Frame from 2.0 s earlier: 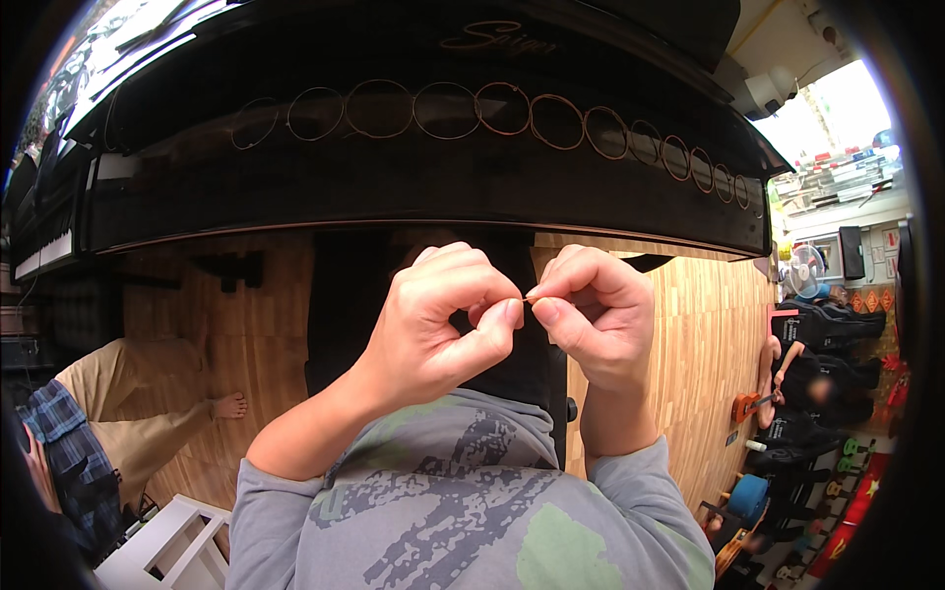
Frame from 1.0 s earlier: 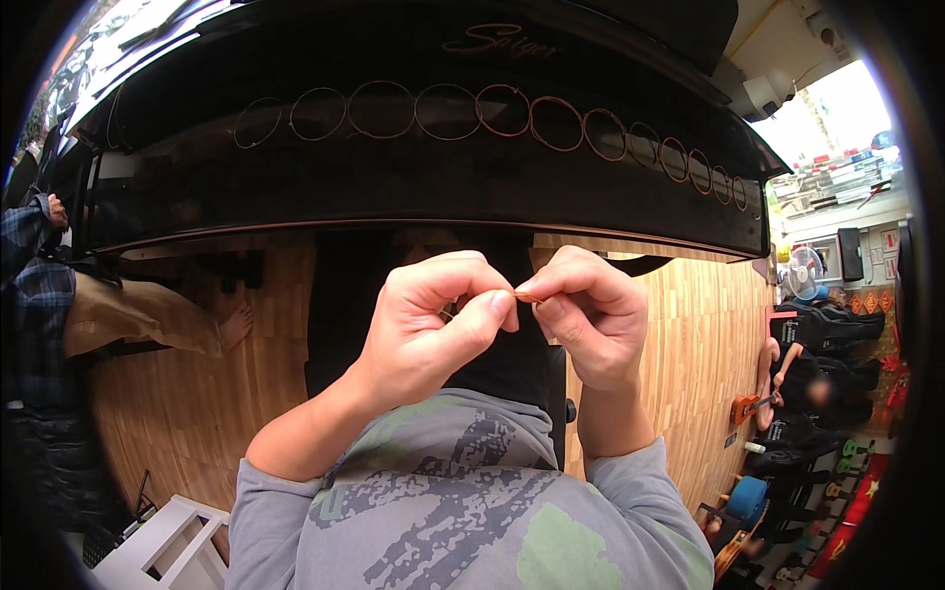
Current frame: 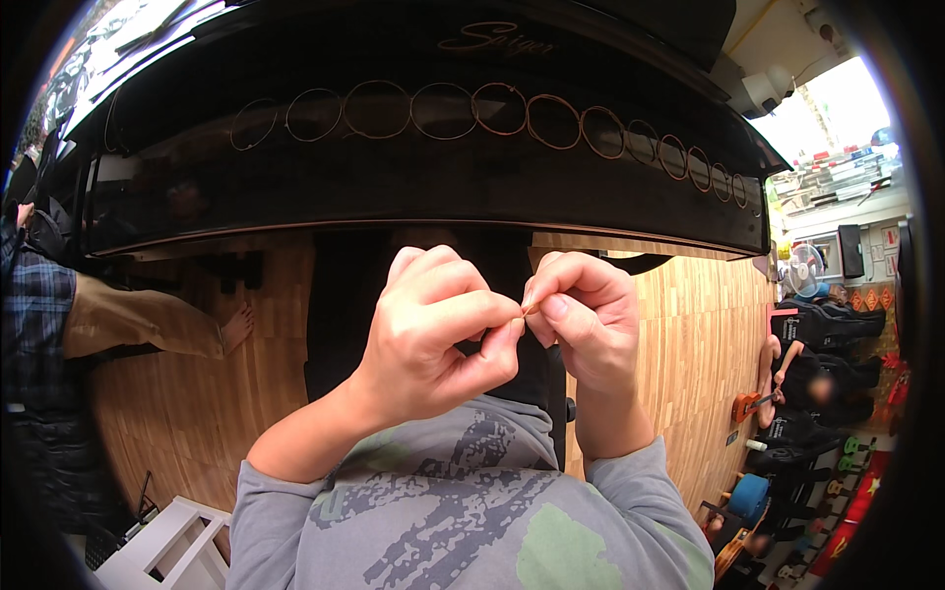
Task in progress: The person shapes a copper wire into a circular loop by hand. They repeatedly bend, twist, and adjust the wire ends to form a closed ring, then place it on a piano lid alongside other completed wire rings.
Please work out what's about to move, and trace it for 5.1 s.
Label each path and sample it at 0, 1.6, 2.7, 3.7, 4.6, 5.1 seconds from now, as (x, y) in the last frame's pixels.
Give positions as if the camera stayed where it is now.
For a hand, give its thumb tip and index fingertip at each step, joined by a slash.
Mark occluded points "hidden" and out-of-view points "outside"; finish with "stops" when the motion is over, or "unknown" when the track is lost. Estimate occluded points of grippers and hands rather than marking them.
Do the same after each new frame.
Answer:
thin copper wire: (529, 311) (471, 341) (472, 347) (522, 399) stops
left hand: (502, 328)/(509, 326) (525, 345)/(522, 329) (531, 358)/(545, 340) (541, 382)/(551, 380) (545, 392)/(540, 392) (535, 390)/(529, 390)
right hand: (546, 301)/(532, 304) (529, 333)/(522, 329) (520, 344)/(527, 338) (522, 368)/(526, 337) (502, 376)/(533, 338) (498, 372)/(540, 336)

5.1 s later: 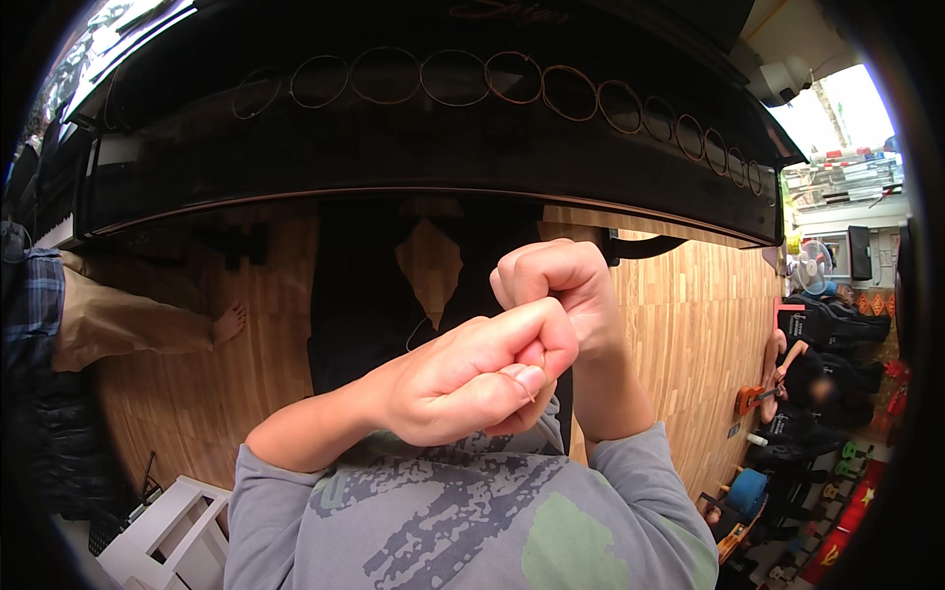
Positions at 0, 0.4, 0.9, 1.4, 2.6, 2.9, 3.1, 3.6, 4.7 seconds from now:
thin copper wire: (524, 388) (518, 383) (509, 371) (486, 340) hidden hidden (370, 247) (260, 249) (365, 188)
left hand: (541, 378)/(534, 376) (537, 375)/(539, 365) (513, 370)/(536, 362) (506, 344)/(518, 347) (457, 308)/(487, 326) (438, 300)/(481, 321) (358, 229)/(450, 207) unknown
right hand: (502, 355)/(549, 317) (504, 357)/(540, 320) (495, 344)/(535, 327) (489, 332)/(515, 325) (459, 304)/(486, 301) (450, 293)/(492, 295) (450, 229)/(426, 215) (393, 283)/(415, 312) (453, 212)/(458, 280)

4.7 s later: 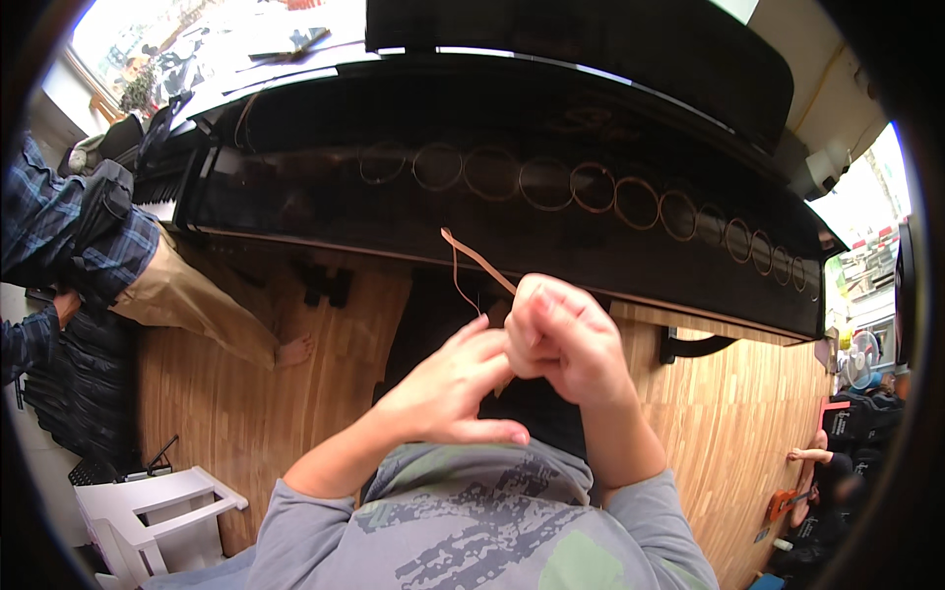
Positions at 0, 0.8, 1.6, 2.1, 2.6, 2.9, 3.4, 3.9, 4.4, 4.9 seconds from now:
thin copper wire: (480, 263) (377, 340) (558, 328) (521, 369) (599, 325) (599, 331) (593, 312) (602, 303) (567, 360) (486, 317)
left hand: (522, 442)/(529, 367) (379, 377)/(438, 393) (275, 329)/(321, 346) (366, 415)/(383, 345) (486, 308)/(465, 311) (472, 326)/(420, 340) (440, 325)/(401, 344) (448, 314)/(405, 330) (489, 298)/(480, 314) (541, 353)/(548, 237)
right hand: (541, 290)/(536, 336) (472, 483)/(465, 364) (702, 315)/(732, 323) (612, 391)/(665, 366) (687, 351)/(723, 337) (693, 339)/(750, 349) (731, 263)/(751, 318) (753, 256)/(764, 315) (688, 385)/(619, 373) (536, 361)/(575, 337)

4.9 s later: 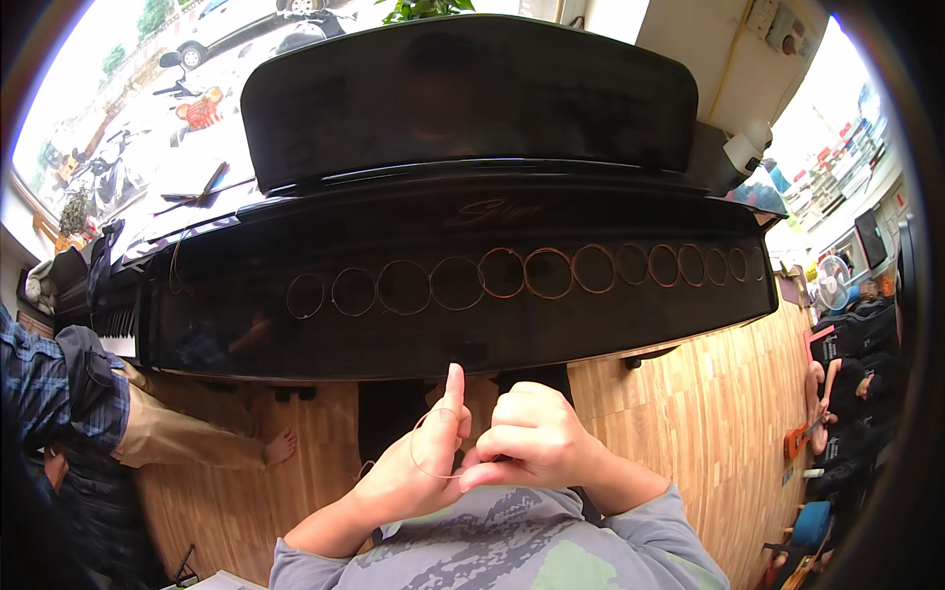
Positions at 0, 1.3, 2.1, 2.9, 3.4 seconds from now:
thin copper wire: (418, 457) (428, 340) (450, 355) (456, 340) (463, 362)
left hand: (478, 462)/(456, 370) (447, 372)/(429, 338) (467, 386)/(452, 337) (454, 374)/(415, 333) (453, 356)/(462, 322)
right hand: (465, 488)/(495, 457) (500, 379)/(501, 352) (484, 355)/(471, 346) (515, 322)/(506, 324) (506, 329)/(498, 323)

